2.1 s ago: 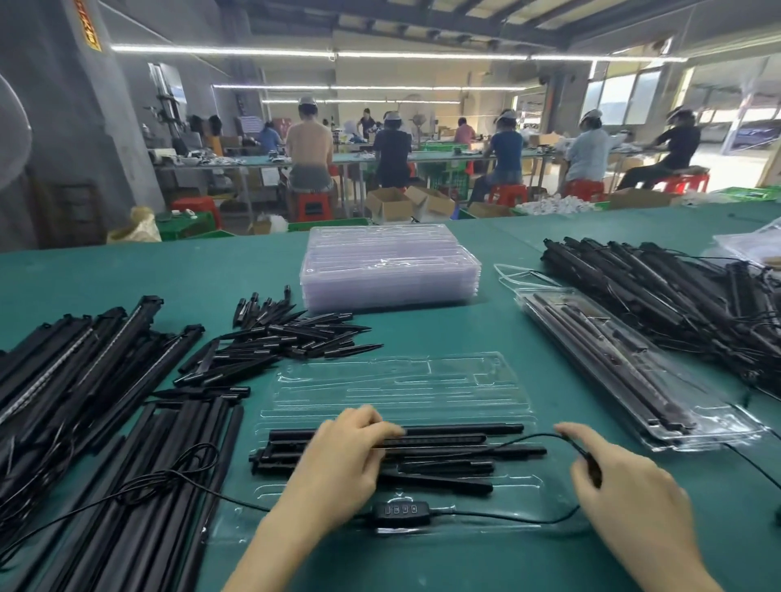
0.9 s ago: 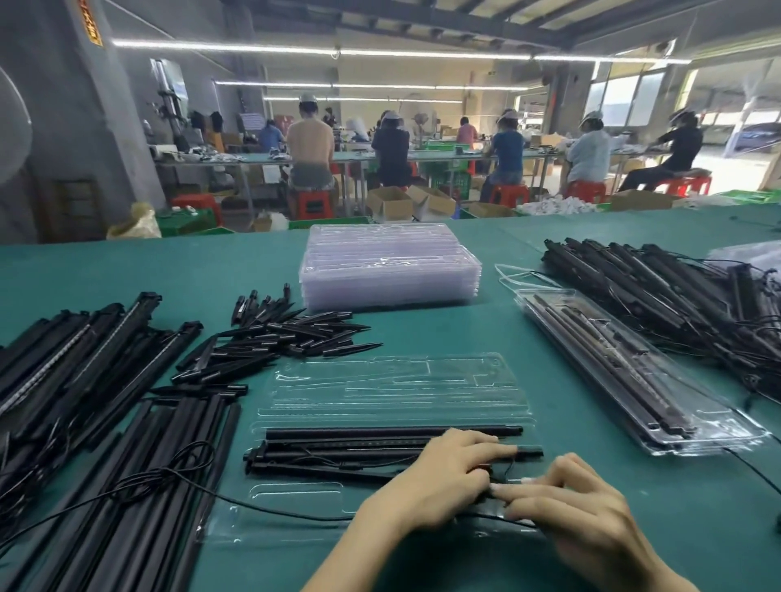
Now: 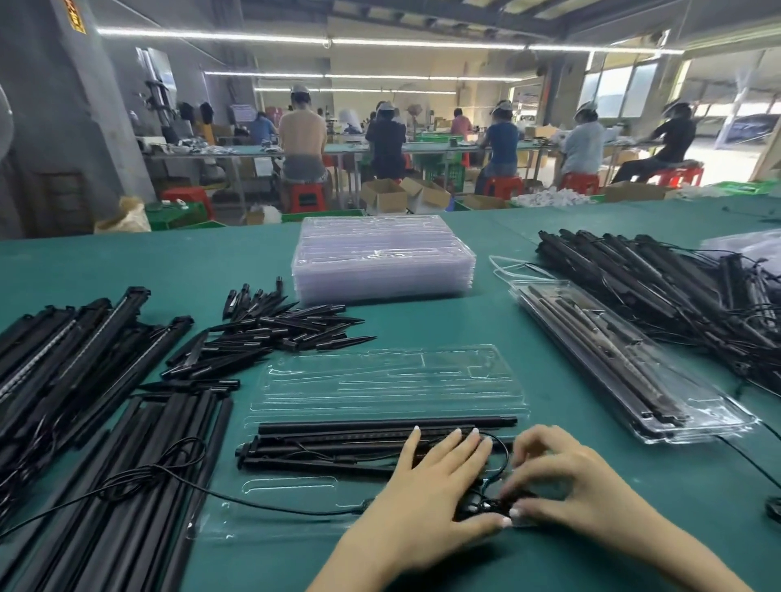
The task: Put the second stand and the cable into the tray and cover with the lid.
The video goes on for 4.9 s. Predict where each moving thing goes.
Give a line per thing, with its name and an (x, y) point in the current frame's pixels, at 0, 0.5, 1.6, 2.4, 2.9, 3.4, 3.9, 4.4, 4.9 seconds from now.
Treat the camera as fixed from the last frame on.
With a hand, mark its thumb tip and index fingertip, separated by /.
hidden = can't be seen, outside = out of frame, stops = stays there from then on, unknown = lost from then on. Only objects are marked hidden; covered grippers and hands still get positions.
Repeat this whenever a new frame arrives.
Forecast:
clear plastic clamshell tray with black rods: (372, 449) (372, 449) (372, 449) (372, 449) (382, 435) (372, 468) (384, 486) (393, 479) (397, 472)
black cable with inline controller: (370, 507) (384, 511) (375, 512) (374, 509) (372, 508) (376, 507) (393, 511) (393, 511) (409, 507)
left hand: (504, 513)/(497, 433) (503, 526)/(506, 520) (480, 491)/(492, 502) (504, 520)/(506, 477) (495, 522)/(504, 478) (488, 520)/(496, 467) outside/(500, 561) (419, 452)/(426, 411) (418, 448)/(445, 421)
right hand: (501, 517)/(498, 490) (499, 513)/(515, 396) (497, 463)/(486, 450) (503, 488)/(500, 482) (517, 298)/(508, 303) (567, 404)/(558, 408) (570, 506)/(562, 508) (563, 512)/(563, 516) (551, 474)/(561, 481)

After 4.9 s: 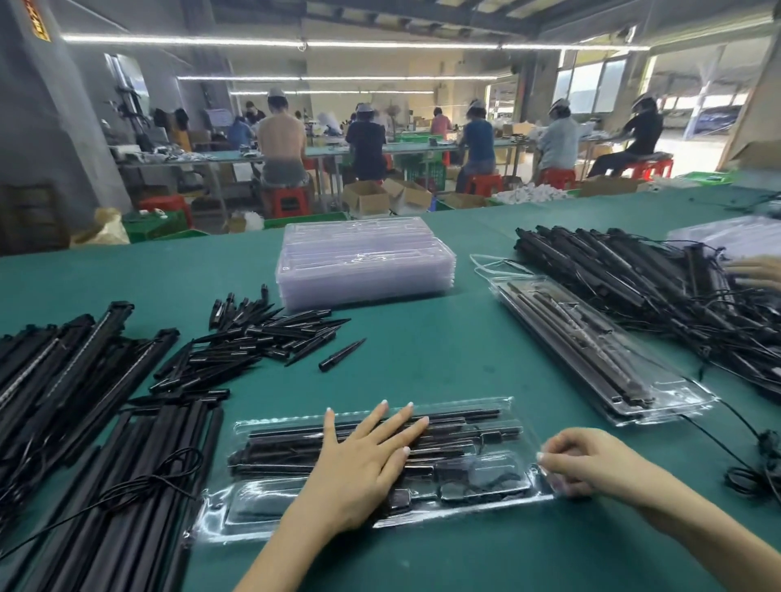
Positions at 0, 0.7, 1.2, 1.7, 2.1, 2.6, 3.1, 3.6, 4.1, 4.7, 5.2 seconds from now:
clear plastic clamshell tray with black rods: (384, 466) (384, 469) (380, 467) (383, 470) (381, 460) (378, 421) (371, 422) (374, 417) (371, 414) (371, 413) (380, 402)
black cable with inline controller: (398, 499) (394, 503) (393, 501) (393, 503) (380, 496) (380, 458) (375, 453) (376, 449) (376, 446) (379, 443) (400, 418)
left hand: (405, 443)/(430, 416) (402, 442)/(427, 412) (401, 440)/(424, 411) (400, 441)/(426, 412) (336, 433)/(367, 380) (341, 403)/(339, 371) (335, 401)/(324, 368) (335, 400)/(320, 372) (332, 398)/(305, 368) (331, 397)/(304, 371) (329, 399)/(310, 404)
right hand: (530, 459)/(539, 466) (524, 473)/(543, 488) (522, 471)/(526, 479) (527, 477)/(530, 479) (528, 470)/(528, 476) (410, 428)/(412, 420) (366, 435)/(375, 433) (369, 430)/(392, 439) (372, 428)/(393, 446) (363, 423)/(387, 423) (385, 401)/(395, 402)

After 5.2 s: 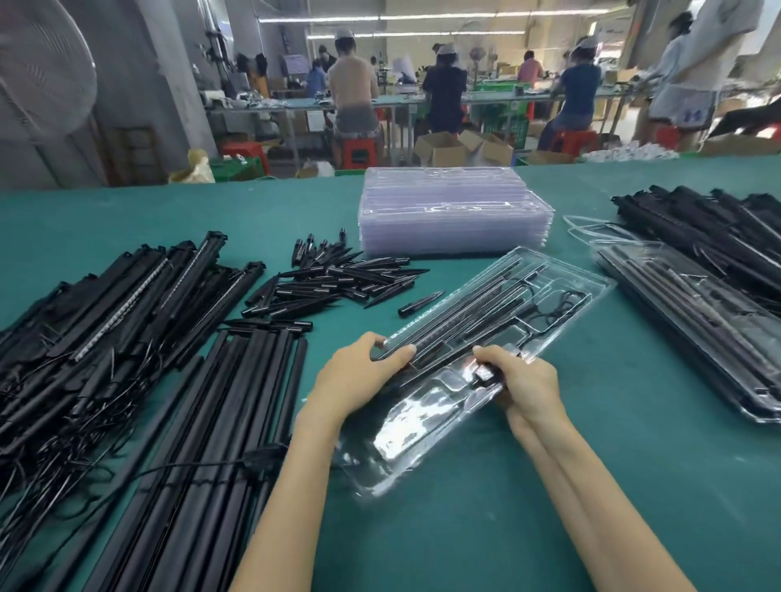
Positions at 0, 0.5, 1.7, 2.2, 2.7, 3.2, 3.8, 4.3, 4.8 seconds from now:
clear plastic clamshell tray with black rods: (461, 354) (443, 349) (396, 346) (402, 346) (406, 348) (403, 342) (400, 343) (402, 340) (408, 340)
black cable with inline controller: (487, 372) (490, 314) (417, 306) (428, 303) (431, 308) (429, 300) (427, 299) (433, 296) (439, 291)
left hand: (414, 343)/(390, 346) (439, 373)/(432, 367) (393, 355)/(383, 355) (403, 354)/(391, 351) (405, 355)/(391, 351) (407, 354)/(392, 350) (403, 352)/(392, 350) (411, 349)/(388, 338) (408, 351)/(395, 344)
right hand: (470, 353)/(479, 356) (474, 342)/(452, 361) (479, 464)/(470, 417) (451, 408)/(461, 445) (453, 429)/(472, 446) (452, 428)/(462, 439) (465, 404)/(469, 434) (457, 423)/(465, 448) (456, 422)/(476, 453)

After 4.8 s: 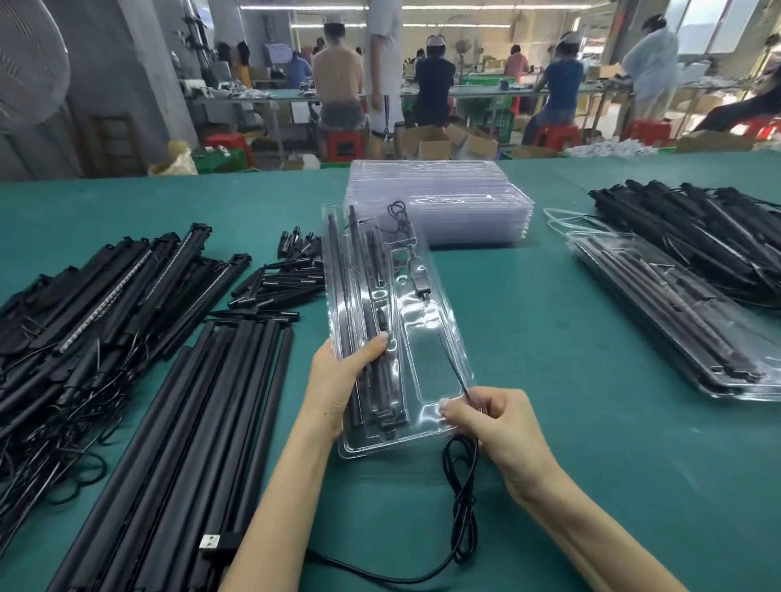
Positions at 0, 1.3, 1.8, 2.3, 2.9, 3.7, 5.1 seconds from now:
clear plastic clamshell tray with black rods: (390, 326) (430, 372) (490, 369) (486, 379) stops
black cable with inline controller: (420, 280) (486, 345) (521, 392) (495, 413) (488, 417) (538, 404) (489, 416)
left hand: (391, 337)/(379, 331) (414, 342)/(417, 361) (458, 495)/(474, 415) (375, 475)/(411, 434) (413, 427)/(420, 381) (403, 395)/(386, 348) (341, 431)/(326, 421)
right hand: (436, 402)/(455, 431) (465, 379)/(457, 380) (462, 401)/(445, 420) (500, 422)/(489, 394) (484, 426)/(494, 409) (416, 394)/(404, 352) (462, 353)/(466, 320)

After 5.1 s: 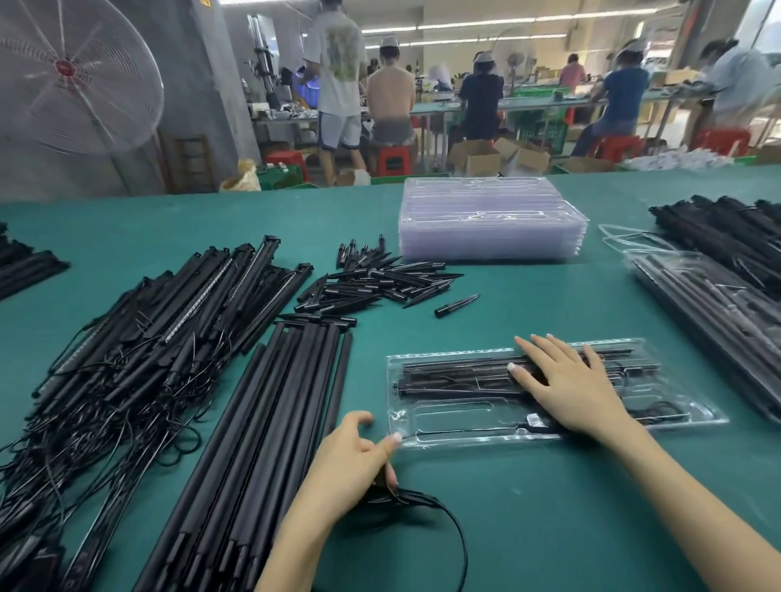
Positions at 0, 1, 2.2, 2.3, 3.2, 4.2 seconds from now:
black cable with inline controller: (541, 426) (549, 419) (556, 413) (556, 416) stops
left hand: (399, 428)/(384, 418) (397, 414)/(406, 430) (415, 443)/(423, 419) (412, 452)/(417, 417) (373, 389)/(380, 366) (402, 406)/(401, 433)
right hand: (513, 365)/(517, 333) (410, 437)/(412, 395) (413, 435)/(407, 426) (420, 436)/(433, 409) (420, 426)/(432, 428) (418, 431)/(421, 420)

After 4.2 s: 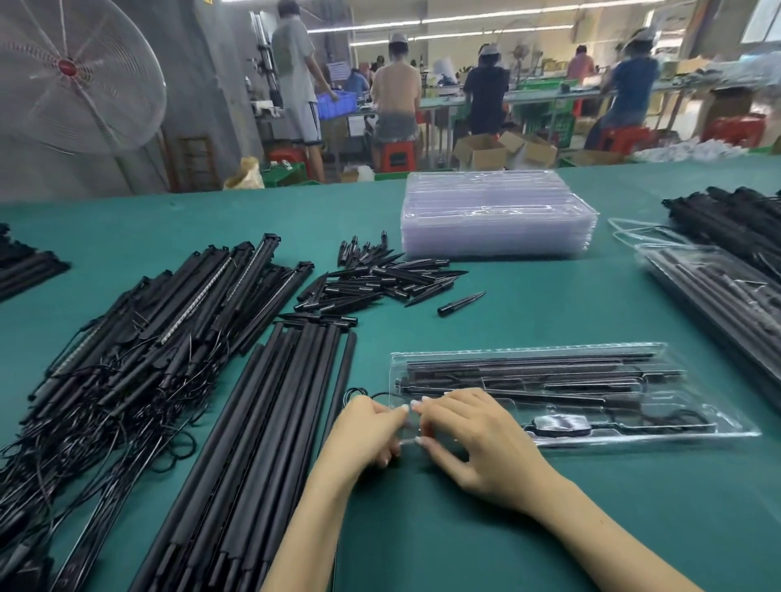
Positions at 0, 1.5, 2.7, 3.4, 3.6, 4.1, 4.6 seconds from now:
clear plastic clamshell tray with black rods: (561, 395) (566, 404) (576, 414) outside outside outside outside
black cable with inline controller: (561, 426) (565, 433) (583, 442) outside outside outside outside
left hand: (403, 410)/(402, 438) (406, 414)/(420, 414) (477, 460)/(481, 477) outside outside outside/(710, 310) outside/(776, 296)
right hand: (420, 437)/(423, 426) (415, 457)/(425, 411) (527, 428)/(550, 412) outside outside outside outside

